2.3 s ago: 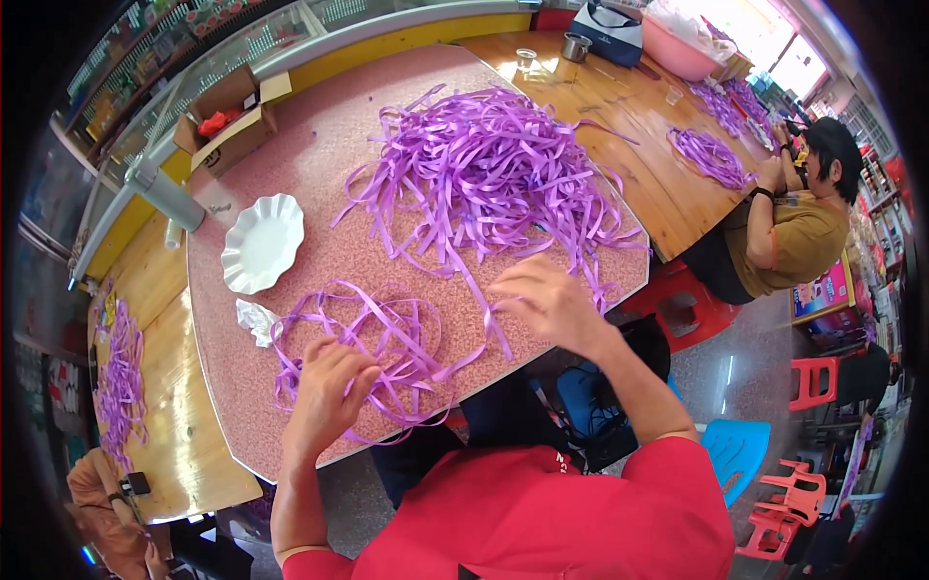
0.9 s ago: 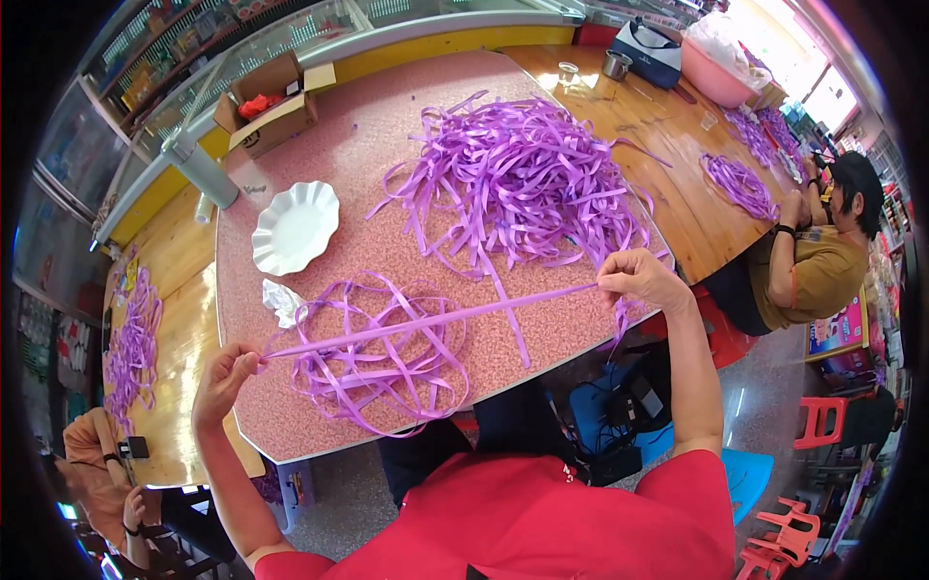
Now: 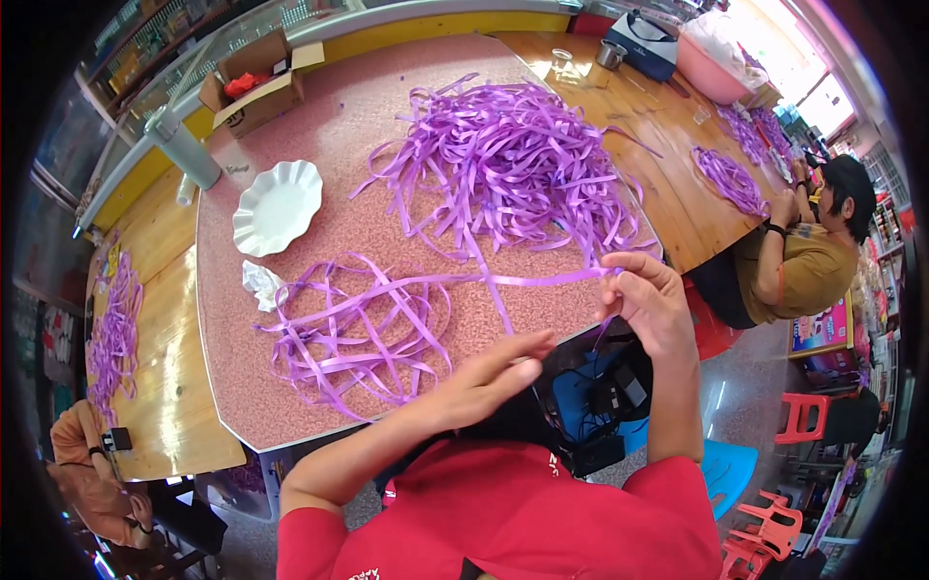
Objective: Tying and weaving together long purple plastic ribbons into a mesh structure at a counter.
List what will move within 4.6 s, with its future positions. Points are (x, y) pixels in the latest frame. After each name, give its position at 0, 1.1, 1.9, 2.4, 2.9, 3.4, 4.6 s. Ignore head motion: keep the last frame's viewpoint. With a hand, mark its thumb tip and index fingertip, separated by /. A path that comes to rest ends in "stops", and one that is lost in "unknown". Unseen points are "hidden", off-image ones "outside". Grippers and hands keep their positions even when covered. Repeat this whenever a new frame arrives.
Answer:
long purple ribbon: (472, 278) (480, 295) (471, 311) (470, 312) (472, 315) (474, 319) (489, 330)
left hand: (529, 360)/(546, 340) (288, 281)/(311, 259) (473, 320)/(474, 309) (462, 315)/(464, 311) (465, 319)/(468, 308) (471, 325)/(466, 318) (487, 338)/(477, 326)
right hand: (626, 275)/(605, 260) (720, 282)/(714, 259) (476, 316)/(469, 299) (491, 312)/(475, 293) (488, 315)/(482, 304) (489, 319)/(480, 307) (498, 333)/(494, 317)

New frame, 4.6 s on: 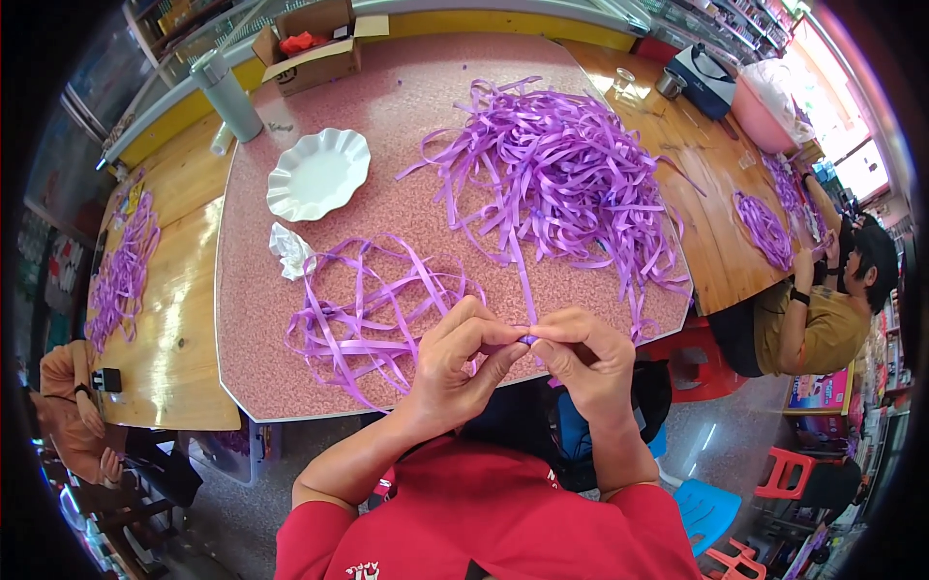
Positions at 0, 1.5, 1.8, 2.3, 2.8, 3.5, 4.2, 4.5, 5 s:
long purple ribbon: (525, 341) (508, 351) (508, 360) (511, 350) (477, 335) (437, 298) hidden hidden hidden
long purple ribbon: hidden hidden hidden hidden hidden (595, 210) (546, 230) (537, 327) (535, 286)
left hand: (525, 350)/(518, 337) (518, 358)/(505, 340) (521, 386)/(506, 358) (517, 361)/(510, 351) (379, 298)/(378, 295) (401, 318)/(394, 288) (460, 329)/(467, 295) (501, 339)/(511, 313) (447, 321)/(447, 322)
right hand: (536, 346)/(536, 330) (516, 361)/(518, 342) (514, 383)/(519, 362) (520, 362)/(518, 353) (590, 297)/(584, 281) (594, 207)/(598, 205) (548, 227)/(550, 219) (558, 333)/(553, 323) (577, 278)/(582, 252)

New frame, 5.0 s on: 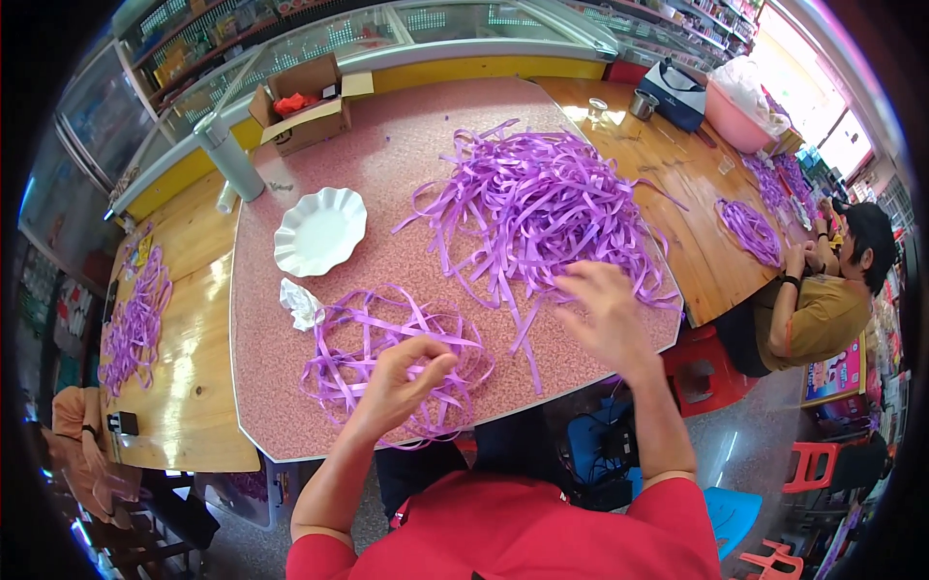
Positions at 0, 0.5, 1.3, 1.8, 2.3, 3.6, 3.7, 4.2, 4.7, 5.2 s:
long purple ribbon: (528, 319) (516, 325) (504, 320) (483, 338) stops
left hand: (450, 357)/(450, 358) (394, 330)/(399, 335) (437, 312)/(432, 317) (480, 338)/(477, 348) (479, 342)/(477, 354) (469, 348)/(469, 346) (461, 338)/(466, 339) (476, 352)/(478, 341) (473, 347)/(477, 344) (474, 348)/(465, 339)
right hand: (567, 307)/(569, 282) (522, 379)/(513, 373) (507, 326)/(508, 320) (492, 349)/(493, 340) (497, 353)/(493, 342) (490, 345)/(486, 341) (488, 348)/(488, 341) (492, 352)/(489, 344) (491, 344)/(491, 341) (491, 347)/(484, 345)

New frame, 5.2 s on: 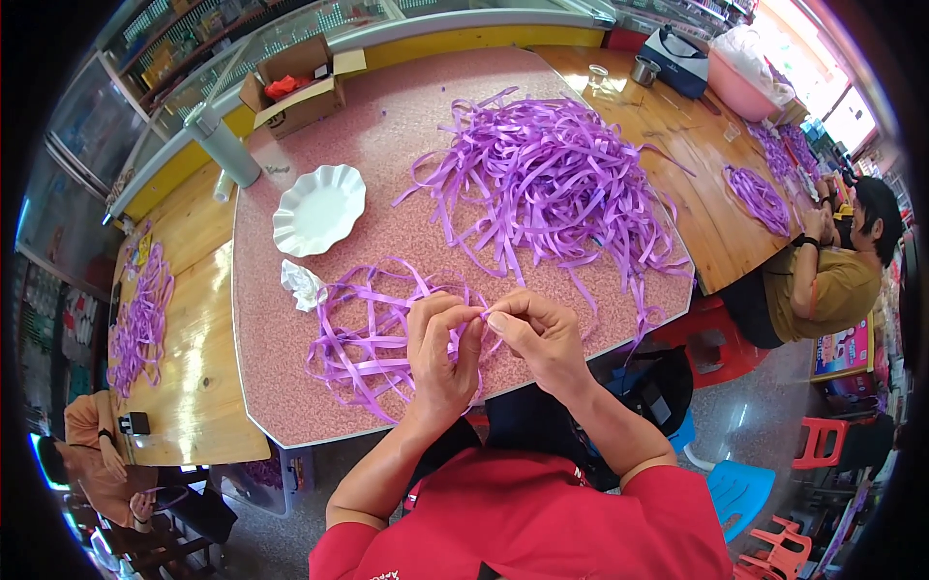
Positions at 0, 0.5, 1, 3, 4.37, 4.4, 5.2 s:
long purple ribbon: (485, 315) (485, 310) (483, 315) (501, 335) (565, 285) (565, 281) (467, 329)
left hand: (480, 321)/(470, 311) (483, 319)/(476, 311) (474, 321)/(471, 318) (499, 351)/(490, 337) (421, 317)/(423, 309) (411, 313)/(415, 309) (445, 335)/(448, 336)
right hand: (497, 319)/(490, 317) (495, 318)/(490, 315) (499, 322)/(495, 309) (518, 340)/(510, 326) (743, 253)/(736, 247) (736, 251)/(729, 246) (490, 334)/(476, 315)

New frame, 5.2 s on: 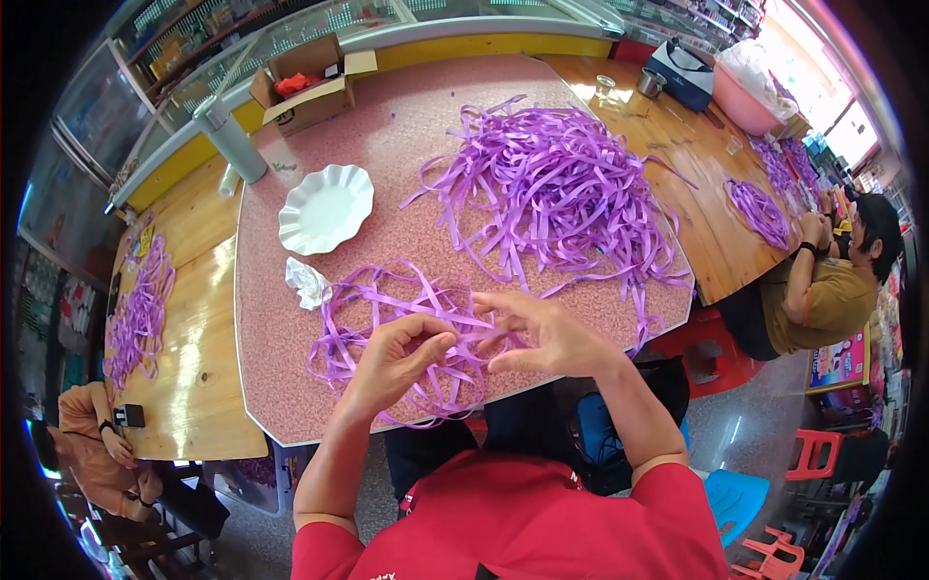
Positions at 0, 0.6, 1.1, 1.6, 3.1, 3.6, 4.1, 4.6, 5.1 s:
left hand: (451, 339)/(453, 340) (452, 331)/(451, 305) (468, 313)/(463, 339) (475, 318)/(477, 336) (454, 331)/(452, 330) (483, 346)/(483, 339) (471, 334)/(472, 334) (475, 334)/(479, 324) (477, 334)/(477, 328)
right hand: (495, 339)/(482, 320) (467, 338)/(463, 330) (482, 334)/(485, 324) (496, 333)/(493, 322) (505, 317)/(492, 316) (492, 325)/(484, 332) (493, 328)/(487, 325) (493, 336)/(494, 327) (494, 329)/(495, 324)

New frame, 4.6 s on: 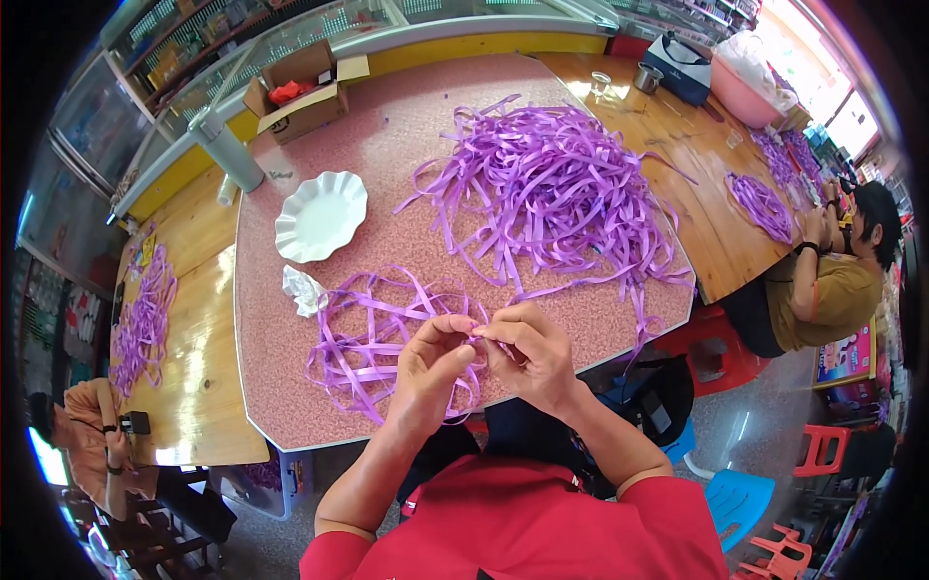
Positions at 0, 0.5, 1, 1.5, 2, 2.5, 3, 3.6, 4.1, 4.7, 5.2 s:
long purple ribbon: (475, 333) (475, 330) (475, 328) (482, 336) (474, 326) (477, 331) (482, 331) (480, 331) (480, 347) (464, 357) (476, 346)
left hand: (466, 338)/(471, 328) (469, 338)/(470, 331) (472, 339)/(466, 330) (476, 343)/(475, 335) (466, 341)/(472, 329) (470, 342)/(461, 335) (473, 345)/(468, 331) (471, 343)/(465, 335) (462, 356)/(464, 342) (436, 360)/(431, 357) (459, 358)/(452, 314)
right hand: (485, 340)/(485, 331) (487, 333)/(487, 328) (485, 333)/(481, 327) (490, 335)/(483, 336) (485, 334)/(480, 332) (488, 345)/(485, 333) (491, 343)/(490, 337) (494, 338)/(491, 330) (492, 355)/(492, 352) (483, 359)/(484, 356) (490, 344)/(493, 344)

